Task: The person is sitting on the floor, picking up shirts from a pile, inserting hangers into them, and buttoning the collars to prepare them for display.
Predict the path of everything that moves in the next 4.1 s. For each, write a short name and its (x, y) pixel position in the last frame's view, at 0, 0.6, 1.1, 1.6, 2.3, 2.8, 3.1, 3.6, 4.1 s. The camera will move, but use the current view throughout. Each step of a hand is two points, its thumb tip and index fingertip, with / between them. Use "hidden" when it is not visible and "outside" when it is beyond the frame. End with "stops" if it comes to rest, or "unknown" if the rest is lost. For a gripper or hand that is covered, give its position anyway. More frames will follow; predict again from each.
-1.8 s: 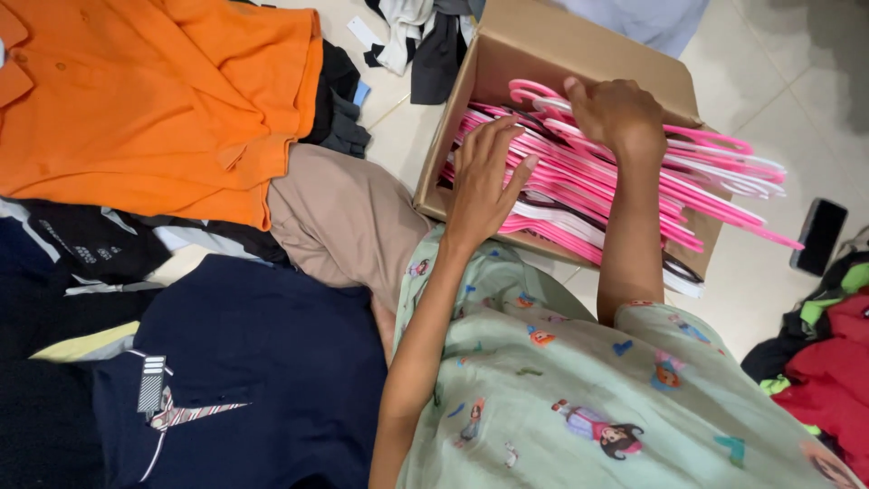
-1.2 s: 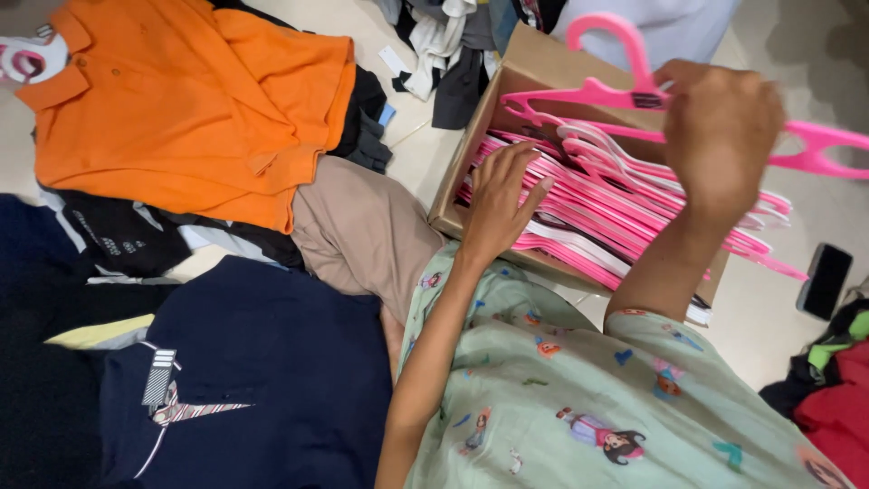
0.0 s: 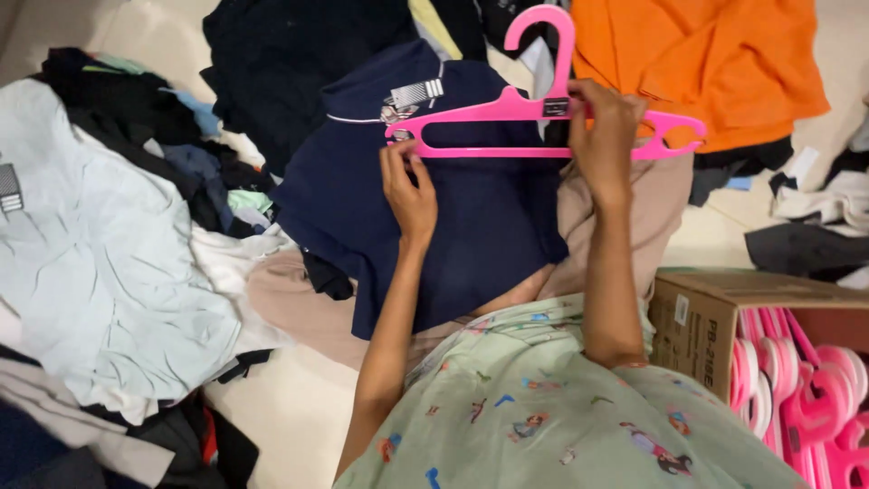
pink plastic hanger: (550, 113) (535, 107) (472, 107) (390, 119) (406, 111) (391, 101) (391, 114) (419, 110) (424, 89)
left hand: (410, 157)/(418, 148) (385, 112)/(372, 118) (399, 153)/(389, 117) (388, 155)/(361, 112) (427, 135)/(425, 132) (422, 128)/(415, 118) (419, 142)/(418, 135) (440, 133)/(447, 135) (453, 105)/(449, 88)
right hand: (578, 101)/(564, 89) (555, 103)/(546, 89) (477, 96)/(467, 85) (385, 115)/(367, 104) (435, 140)/(438, 137) (424, 113)/(428, 108) (485, 102)/(489, 104) (479, 81)/(483, 84) (443, 102)/(447, 103)

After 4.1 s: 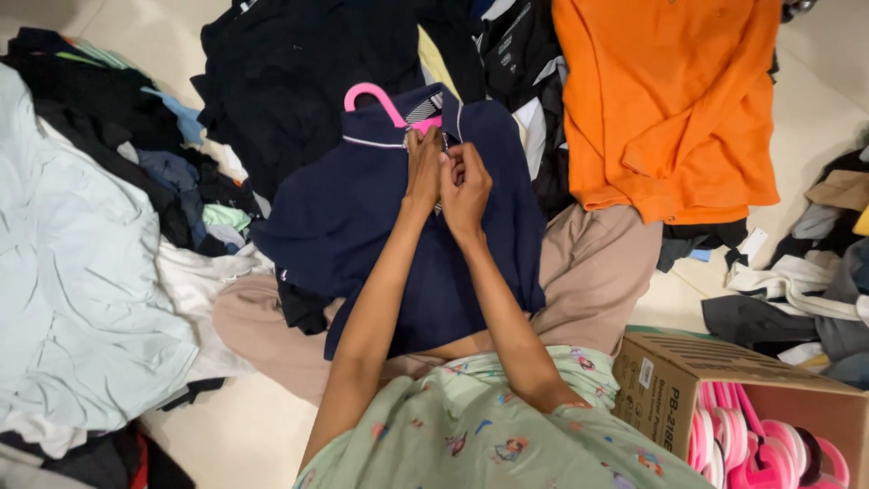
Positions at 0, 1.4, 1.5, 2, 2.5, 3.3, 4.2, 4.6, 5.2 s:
pink plastic hanger: (418, 126) (398, 129) (405, 120) (412, 140) stops
navy polo shirt with white-trimmed collar: (428, 234) (396, 238) (396, 237) (412, 237) (432, 243) (432, 253) stops
left hand: (448, 151)/(446, 135) (277, 190)/(281, 189) (272, 189)/(276, 187) (390, 190)/(385, 184) (424, 228)/(426, 233) (418, 231)/(412, 232) (418, 224)/(417, 226) (420, 225)/(413, 226) (414, 209)/(413, 206)
right hand: (444, 154)/(448, 156) (400, 139)/(392, 118) (409, 129)/(403, 106) (415, 154)/(435, 150) (427, 209)/(435, 199) (427, 227)/(431, 215) (426, 224)/(424, 214) (430, 222)/(446, 204) (418, 208)/(427, 200)

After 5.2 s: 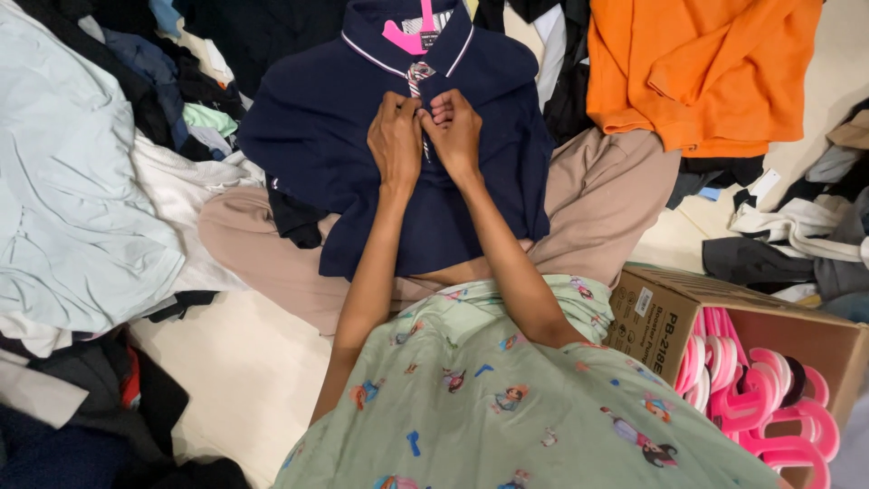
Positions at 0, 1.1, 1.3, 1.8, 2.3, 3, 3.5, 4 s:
left hand: (419, 114)/(418, 109) (417, 108)/(415, 112) (419, 110)/(417, 110) (421, 107)/(422, 107) (422, 102)/(417, 110) (393, 81)/(403, 51) (393, 73)/(410, 58) (418, 63)/(408, 72)
right hand: (423, 113)/(433, 105) (439, 116)/(437, 110) (440, 116)/(438, 109) (429, 115)/(433, 109) (428, 110)/(431, 108) (444, 85)/(444, 85) (433, 78)/(424, 72) (433, 80)/(427, 77)

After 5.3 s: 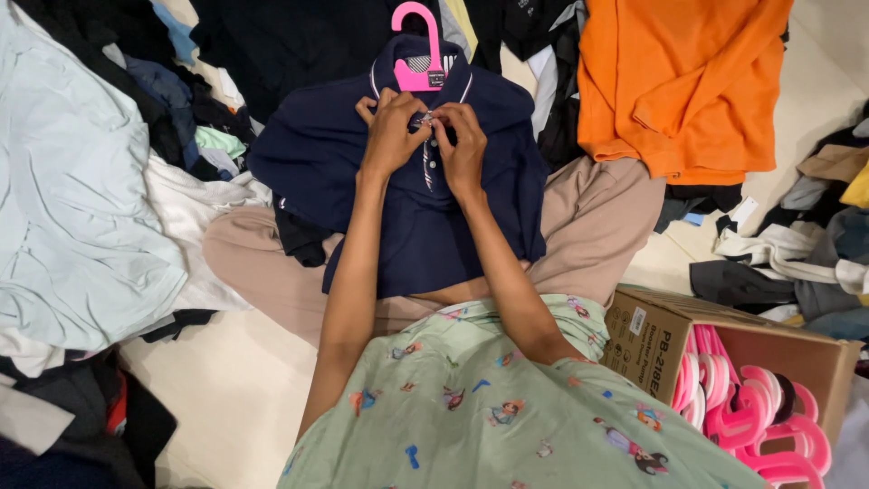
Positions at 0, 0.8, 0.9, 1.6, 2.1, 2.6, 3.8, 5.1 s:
left hand: (430, 123)/(426, 123) (431, 120)/(427, 122) (432, 119)/(425, 121) (429, 115)/(428, 114) (432, 124)/(428, 119) (431, 132)/(429, 118) (423, 109)/(429, 114) (349, 84)/(342, 44)
right hand: (435, 117)/(431, 114) (438, 120)/(435, 118) (433, 121)/(434, 118) (432, 123)/(435, 118) (433, 128)/(435, 122) (438, 126)/(437, 123) (426, 126)/(437, 119) (504, 102)/(502, 73)

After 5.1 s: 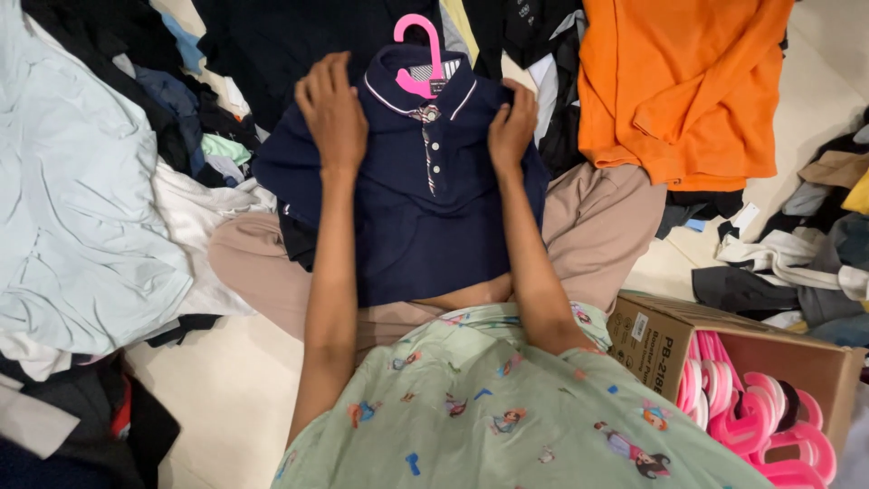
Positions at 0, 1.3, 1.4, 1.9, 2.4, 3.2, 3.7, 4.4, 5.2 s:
pink plastic hanger: (429, 87) (433, 84) (438, 91) (438, 90) (441, 96) (443, 91) (443, 84) (437, 54) (449, 66)
navy polo shirt with white-trimmed collar: (421, 197) (424, 194) (424, 194) (426, 194) (426, 195) (426, 193) (430, 195) (435, 181) (442, 188)
left hand: (355, 93)/(348, 54) (382, 95)/(368, 83) (388, 98)/(374, 87) (387, 99)/(372, 89) (388, 102)/(372, 92) (388, 96)/(372, 86) (390, 88)/(375, 77) (377, 73)/(362, 55) (381, 76)/(372, 65)
right hand: (507, 110)/(505, 82) (443, 68)/(448, 80) (460, 79)/(458, 90) (448, 64)/(431, 60) (443, 70)/(430, 78) (453, 82)/(424, 62) (467, 73)/(480, 84) (533, 30)/(520, 33) (533, 53)/(522, 68)

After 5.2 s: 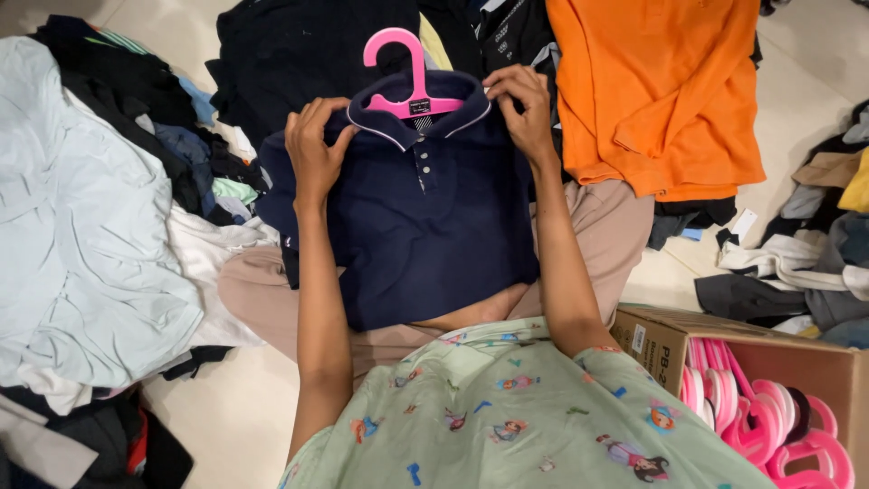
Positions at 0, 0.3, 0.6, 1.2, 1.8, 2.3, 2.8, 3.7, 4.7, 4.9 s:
pink plastic hanger: (417, 106) (430, 104) (446, 102) (458, 94) outside outside outside outside hidden hidden
navy polo shirt with white-trimmed collar: (424, 215) (424, 214) (423, 211) (438, 212) (609, 106) (681, 32) (634, 54) (639, 41) (707, 66) (681, 76)
left hand: (359, 119)/(351, 110) (357, 121)/(349, 110) (308, 133)/(319, 130) (366, 124)/(357, 123) outside outside outside (601, 126)/(584, 124) (691, 150)/(696, 130) (645, 174)/(647, 153)
right hand: (497, 88)/(488, 102) (482, 103)/(482, 95) (498, 100)/(499, 93) (510, 87)/(519, 72) (776, 16)/(851, 8) outside outside (673, 71)/(662, 92) (683, 126)/(674, 115) (655, 152)/(648, 146)

